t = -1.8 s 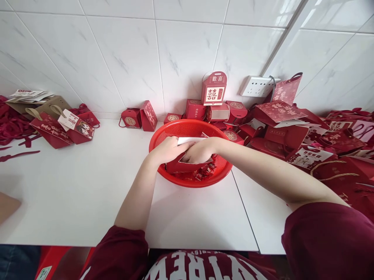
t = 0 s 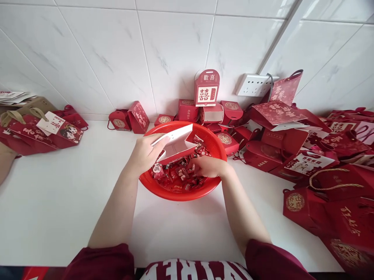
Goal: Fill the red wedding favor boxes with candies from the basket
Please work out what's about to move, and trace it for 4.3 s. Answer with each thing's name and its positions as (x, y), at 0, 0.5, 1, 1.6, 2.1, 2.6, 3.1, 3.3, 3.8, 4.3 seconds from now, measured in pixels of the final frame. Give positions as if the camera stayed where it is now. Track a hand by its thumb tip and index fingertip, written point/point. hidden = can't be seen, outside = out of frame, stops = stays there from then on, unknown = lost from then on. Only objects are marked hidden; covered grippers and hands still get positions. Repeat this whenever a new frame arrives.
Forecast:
red paper favor box with white lining: (174, 145) (177, 152) (180, 159) (189, 178) stops
red candy packet with checkered ends: hidden (197, 175) (194, 171) (184, 149) (185, 147) (187, 146) (188, 145) (189, 143) (188, 148) (182, 148)
left hand: (168, 138)/(161, 151) (173, 141)/(164, 153) (176, 150)/(180, 142) (183, 155)/(188, 160) (184, 151)/(187, 155) (184, 156)/(186, 151) (181, 154)/(179, 158) (181, 153)/(180, 158) (189, 162)/(190, 164) (186, 160)/(187, 158)
right hand: (200, 174)/(190, 171) (201, 166)/(194, 167) (214, 166)/(216, 172) (205, 157)/(202, 168) (193, 141)/(196, 156) (194, 141)/(199, 155) (195, 139)/(200, 154) (206, 134)/(197, 151) (187, 156)/(189, 150) (188, 150)/(183, 150)

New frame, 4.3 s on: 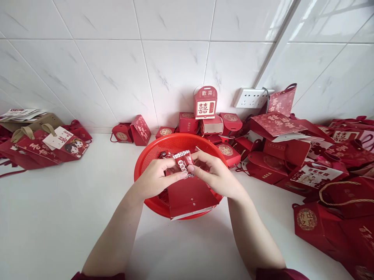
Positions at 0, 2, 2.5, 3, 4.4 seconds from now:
red paper favor box with white lining: (191, 196) (188, 193) (188, 193) (188, 193) (183, 184)
red candy packet with checkered ends: (183, 163) (200, 151) (199, 150) (199, 151) (195, 172)
right hand: (189, 166)/(184, 165) (201, 153)/(201, 147) (200, 153)/(200, 146) (201, 153)/(201, 147) (198, 176)/(199, 170)

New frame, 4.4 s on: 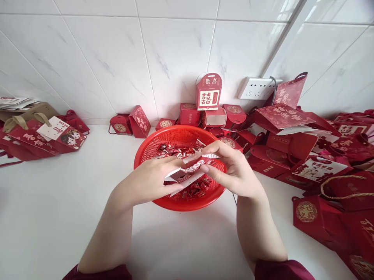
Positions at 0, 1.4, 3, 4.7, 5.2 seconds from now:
red paper favor box with white lining: (184, 176) (181, 176) (175, 176) (182, 177) (181, 176)
left hand: (184, 183)/(190, 172) (174, 188)/(170, 187) (169, 195)/(168, 191) (177, 196)/(173, 194) (175, 195)/(170, 193)
right hand: (201, 167)/(202, 161) (198, 172)/(192, 165) (181, 191)/(174, 188) unknown

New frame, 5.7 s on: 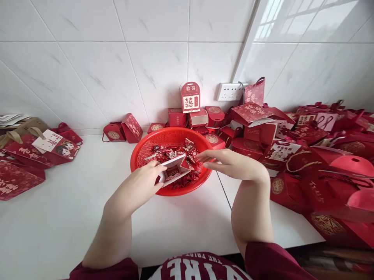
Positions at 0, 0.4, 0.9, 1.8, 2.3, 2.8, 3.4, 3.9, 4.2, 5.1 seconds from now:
red paper favor box with white lining: (165, 156) (160, 148) (158, 145) (168, 158) (164, 152) (168, 156) (174, 161) (172, 160) (172, 156) (168, 157)
red candy packet with white round label: hidden hidden hidden (191, 141) (192, 130) (188, 131) (175, 145) hidden hidden hidden
right hand: (205, 163)/(196, 160) (205, 150)/(201, 152) (191, 161)/(189, 162) (199, 142)/(192, 140) (197, 130)/(199, 133) (195, 129)/(198, 132) (189, 145)/(185, 141) (182, 151)/(175, 155) (184, 149)/(174, 149) (182, 148)/(177, 138)

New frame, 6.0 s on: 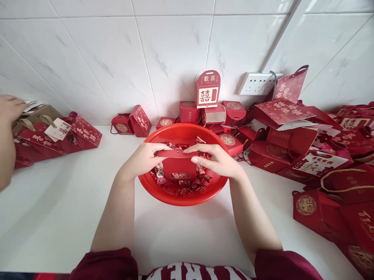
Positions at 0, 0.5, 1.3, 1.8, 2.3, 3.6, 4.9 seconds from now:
red paper favor box with white lining: (178, 166) (180, 165) (116, 114) (139, 136) (138, 128) (148, 122) (148, 122)
red favor box with gold lettering and cord handle: (140, 121) (140, 121) (140, 121) (140, 121) (140, 121) (149, 108) hidden
left hand: (163, 158)/(175, 154) (173, 161)/(175, 155) (95, 125)/(99, 128) (133, 138)/(131, 144) (144, 133)/(139, 131) (151, 113)/(143, 109) (150, 109)/(162, 118)
right hand: (194, 158)/(185, 154) (195, 155)/(186, 152) (211, 142)/(206, 142) (209, 144)/(205, 146) (208, 145)/(203, 147) (212, 141)/(209, 146) (210, 149)/(209, 133)

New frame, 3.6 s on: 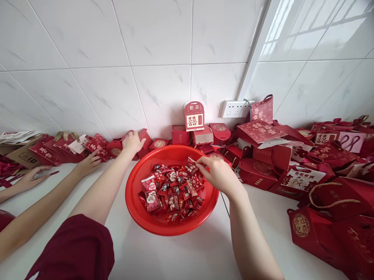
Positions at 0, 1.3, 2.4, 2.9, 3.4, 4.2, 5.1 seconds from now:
red favor box with gold lettering and cord handle: (139, 138) (140, 149) (155, 204) (156, 195) (167, 194) (148, 228) (170, 211)
left hand: (145, 138)/(139, 134) (140, 140)/(153, 145) (172, 198)/(164, 159) (169, 192)/(161, 161) (151, 176)/(157, 163) (163, 205)/(169, 196) (162, 184)/(173, 175)
right hand: (200, 164)/(198, 168) (196, 173)/(195, 157) (175, 199)/(185, 166) (183, 184)/(185, 158) (198, 181)/(191, 187) (181, 206)/(173, 205) (187, 177)/(191, 188)

